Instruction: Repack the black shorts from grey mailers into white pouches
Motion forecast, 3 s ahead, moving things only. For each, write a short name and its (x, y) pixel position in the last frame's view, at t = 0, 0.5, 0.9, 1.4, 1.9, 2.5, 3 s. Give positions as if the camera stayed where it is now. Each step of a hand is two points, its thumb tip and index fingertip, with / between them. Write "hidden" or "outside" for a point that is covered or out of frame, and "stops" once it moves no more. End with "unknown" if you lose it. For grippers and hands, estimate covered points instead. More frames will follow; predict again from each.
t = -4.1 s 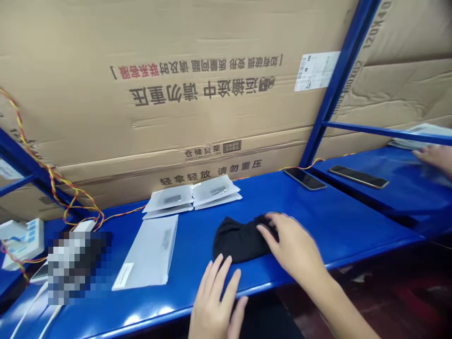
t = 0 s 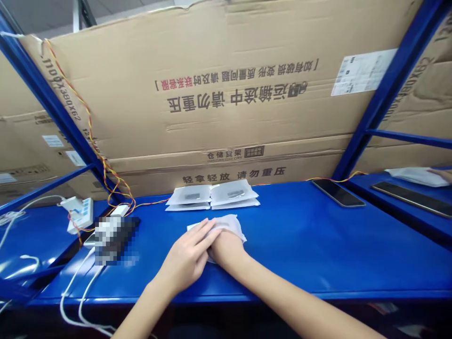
folded black shorts: hidden (214, 261) (222, 247) (236, 247) (239, 248) hidden hidden
white translucent pouch: (219, 232) (220, 235) (225, 236) (229, 240) (228, 243) stops
left hand: (199, 248)/(222, 230) (202, 264)/(214, 247) (200, 264)/(216, 251) (207, 266)/(215, 265) (208, 267)/(214, 273) (192, 272)/(197, 279) (201, 284)/(215, 273)

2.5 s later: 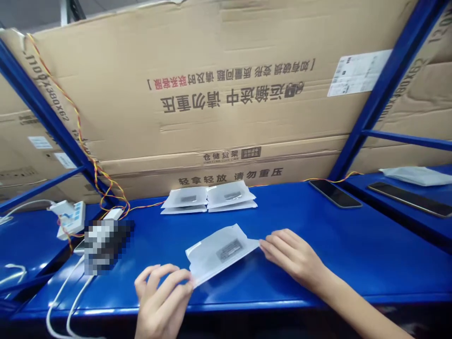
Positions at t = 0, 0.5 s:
left hand: (187, 282)/(192, 289) (196, 294)/(211, 282)
right hand: (264, 247)/(259, 248) (222, 248)/(214, 240)

